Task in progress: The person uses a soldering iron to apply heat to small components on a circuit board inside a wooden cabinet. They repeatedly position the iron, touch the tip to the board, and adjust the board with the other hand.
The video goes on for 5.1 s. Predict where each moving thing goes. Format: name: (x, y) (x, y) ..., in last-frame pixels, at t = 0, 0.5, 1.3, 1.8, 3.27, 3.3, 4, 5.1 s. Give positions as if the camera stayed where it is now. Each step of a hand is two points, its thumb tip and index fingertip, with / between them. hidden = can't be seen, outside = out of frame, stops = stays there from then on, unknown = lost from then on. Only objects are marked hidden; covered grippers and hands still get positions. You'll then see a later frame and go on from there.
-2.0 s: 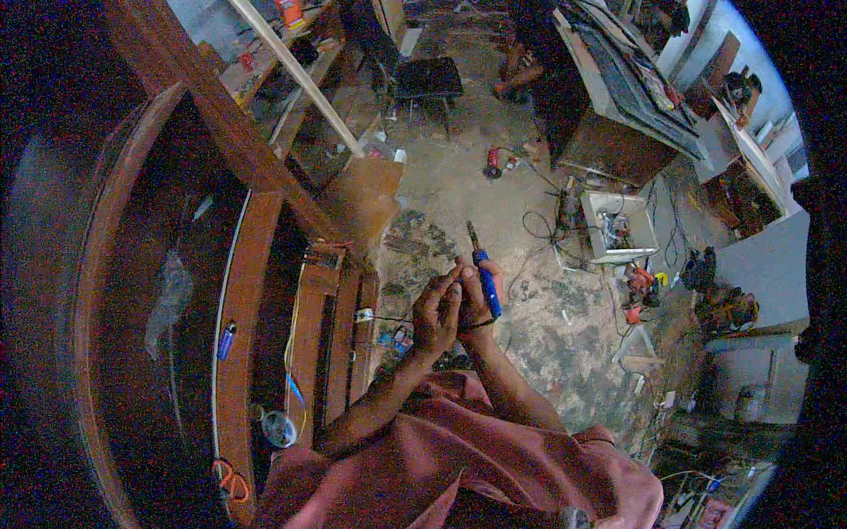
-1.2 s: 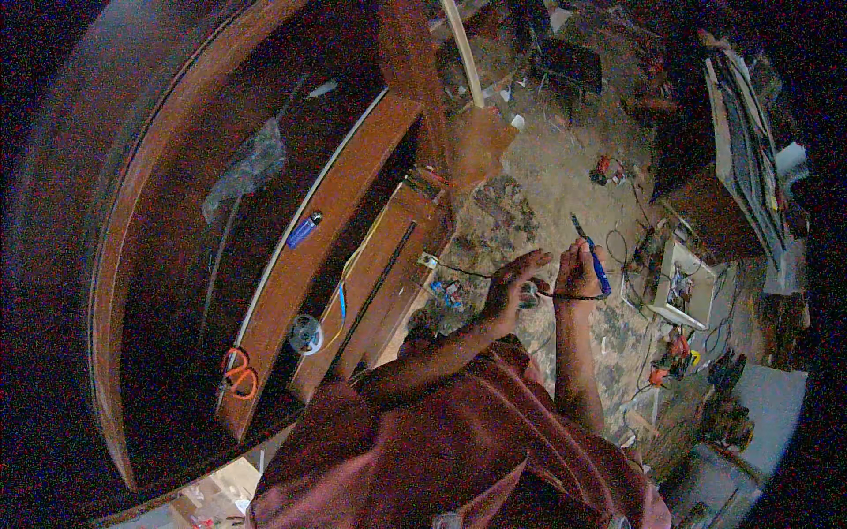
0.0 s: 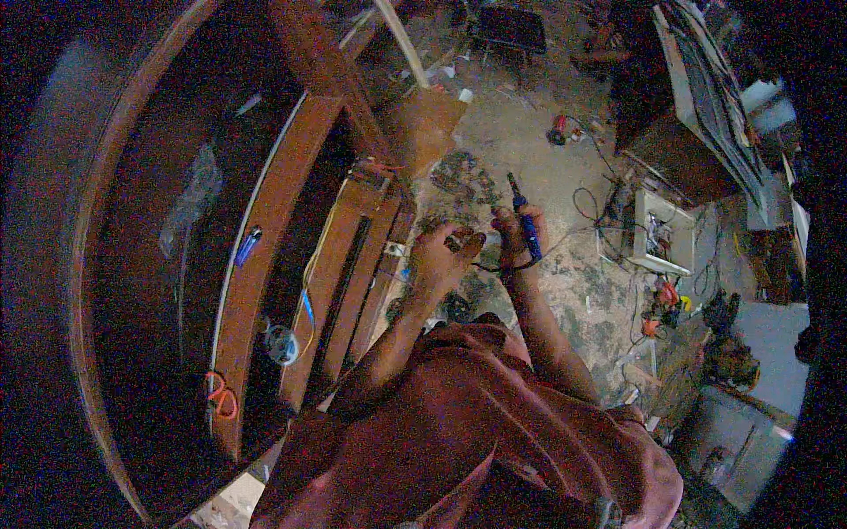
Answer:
blue soldering iron: (525, 218) (540, 220) (535, 221) (449, 214) (380, 169) (380, 169) (379, 167) (386, 173)
small solder wire spool: (457, 242) (486, 255) (446, 260) (320, 226) hidden hidden hidden hidden
left hand: (478, 240)/(466, 233) (491, 236)/(487, 244) (468, 248)/(468, 253) (334, 221)/(333, 218) (313, 186)/(304, 183) (313, 187)/(304, 184) (319, 179)/(311, 176) (314, 200)/(311, 198)
right hand: (504, 214)/(518, 211) (519, 216)/(532, 215) (514, 215)/(528, 213) (443, 217)/(441, 210) (370, 171)/(371, 168) (370, 172)/(371, 168) (369, 169)/(370, 164) (375, 171)/(377, 167)

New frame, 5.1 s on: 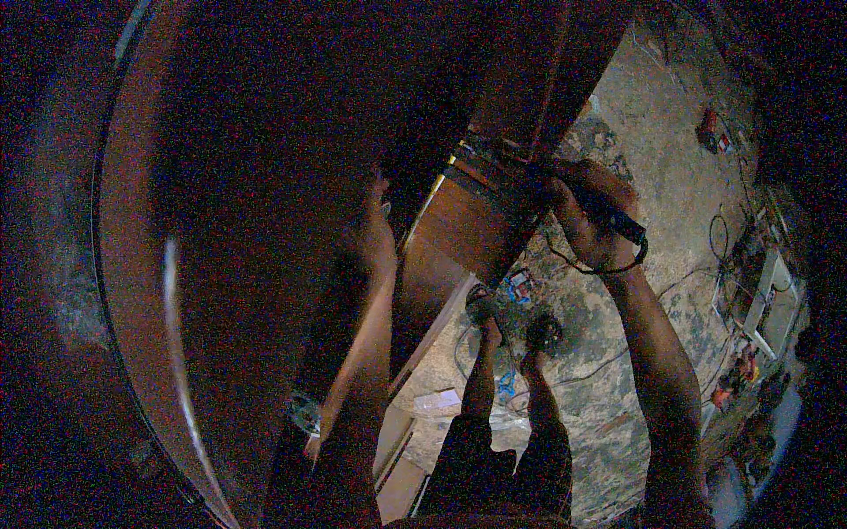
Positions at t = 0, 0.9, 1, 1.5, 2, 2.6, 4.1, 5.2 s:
blue soldering iron: (578, 196) (569, 187) (569, 187) (572, 195) (567, 194) (564, 194) stops
small solder wire spool: hidden hidden hidden hidden (382, 213) (371, 190) (388, 162) (388, 160)
left hand: (379, 190)/(373, 181) (377, 206)/(357, 192) (379, 202)/(360, 188) (385, 164)/(378, 162) (399, 217)/(391, 178) (391, 160)/(377, 172) (410, 141)/(394, 143) (413, 141)/(394, 142)

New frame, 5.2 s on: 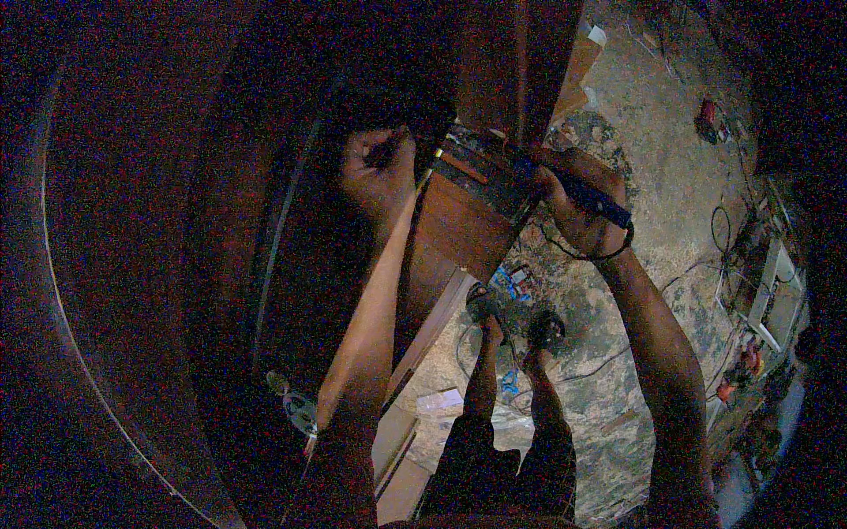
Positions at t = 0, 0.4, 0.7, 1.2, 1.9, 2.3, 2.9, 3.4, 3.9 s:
small solder wire spool: (380, 155) (382, 151) (381, 150) (377, 147) (375, 143) (375, 143) (369, 142) stops

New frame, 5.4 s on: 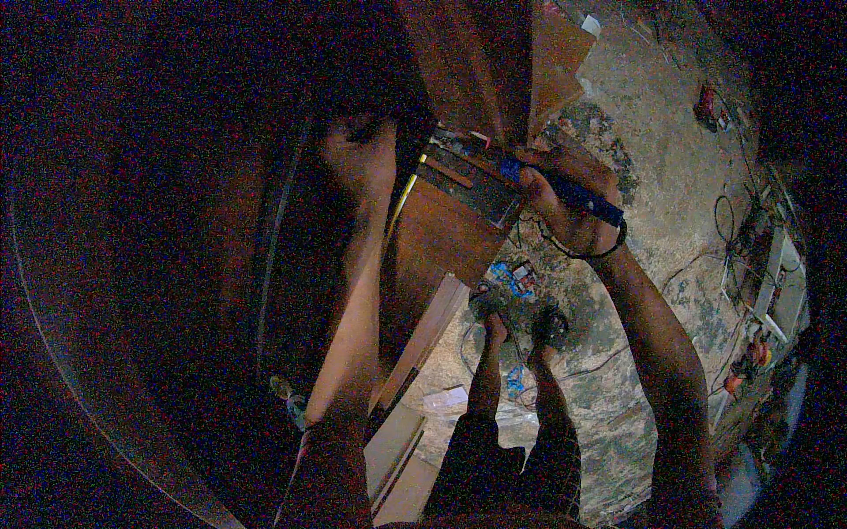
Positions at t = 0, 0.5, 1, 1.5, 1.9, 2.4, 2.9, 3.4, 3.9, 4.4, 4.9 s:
blue soldering iron: (543, 177) (544, 178) (544, 182) (544, 182) (547, 183) (572, 195) (562, 179) (564, 173) (559, 176) stops
small solder wire spool: (359, 135) (358, 142) (372, 182) (382, 193) (390, 193) (402, 197) (424, 206) (425, 201) (427, 201) (427, 199) (416, 188)
left hand: (388, 121)/(370, 121) (387, 132)/(365, 126) (402, 164)/(365, 144) (413, 175)/(381, 152) (417, 178)/(404, 170) (426, 186)/(416, 179) (448, 197)/(436, 189) (444, 191)/(439, 186) (447, 193)/(442, 183) (444, 196)/(435, 177) (435, 178)/(425, 169)
right hand: (523, 173)/(523, 153) (524, 175)/(522, 154) (524, 181)/(524, 161) (526, 180)/(530, 163) (527, 179)/(532, 160) (554, 179)/(549, 162) (533, 174)/(538, 161) (533, 164)/(540, 158) (527, 172)/(540, 172) (525, 171)/(528, 164) (526, 172)/(530, 164)

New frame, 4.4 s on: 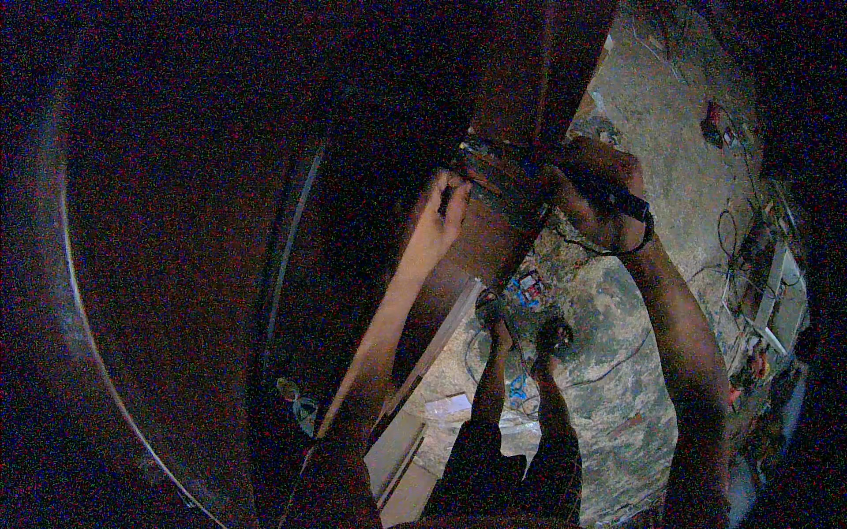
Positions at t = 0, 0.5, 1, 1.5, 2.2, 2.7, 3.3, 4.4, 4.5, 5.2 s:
blue soldering iron: (580, 180) (578, 179) (579, 180) (578, 179) (654, 413) (698, 485) (647, 446) (619, 465) (619, 462) (629, 439)
small solder wire spool: (445, 201) (435, 189) (413, 174) (392, 175) (520, 443) (580, 526) (571, 482) (544, 431) (545, 425) hidden
left hand: (462, 198)/(453, 179) (455, 180)/(446, 171) (435, 168)/(428, 147) (430, 202)/(422, 180) (557, 433)/(556, 406) (616, 508)/(630, 492) (593, 469)/(608, 447) (547, 421)/(547, 413) (546, 416)/(546, 404) (379, 330)/(370, 327)
right hand: (549, 175)/(551, 168) (549, 175)/(552, 168) (550, 172)/(554, 167) (547, 177)/(551, 166) (638, 437)/(646, 409) (685, 485)/(698, 476) (639, 450)/(650, 438) (602, 467)/(617, 461) (602, 465)/(618, 459) (616, 465)/(634, 420)

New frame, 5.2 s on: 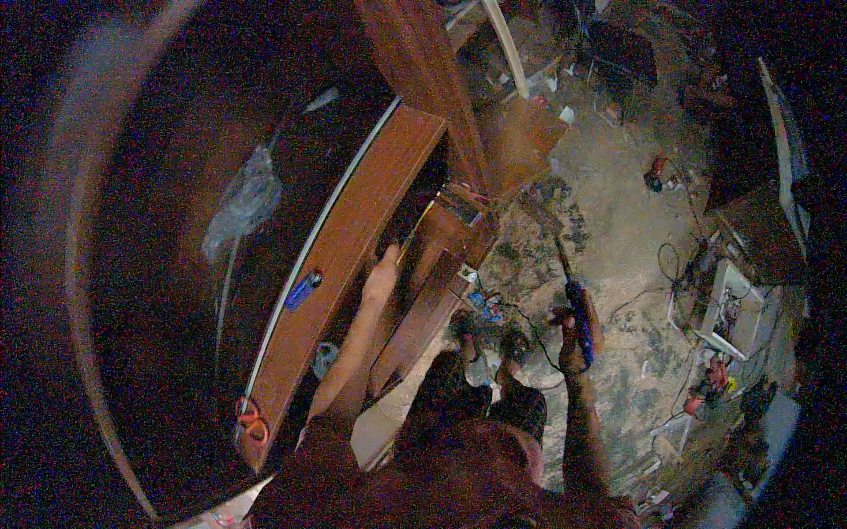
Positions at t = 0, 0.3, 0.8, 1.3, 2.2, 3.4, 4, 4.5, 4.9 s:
blue soldering iron: (576, 299) (514, 255) (486, 214) (500, 205) (490, 204) stops
left hand: (391, 247)/(381, 254) (401, 217)/(392, 211) (416, 213)/(412, 205) (418, 209)/(411, 199) (424, 202)/(414, 197) (426, 204)/(410, 189) stops
right hand: (570, 314)/(577, 292) (513, 259)/(515, 246) (480, 215)/(479, 205) (486, 209)/(487, 196) stops

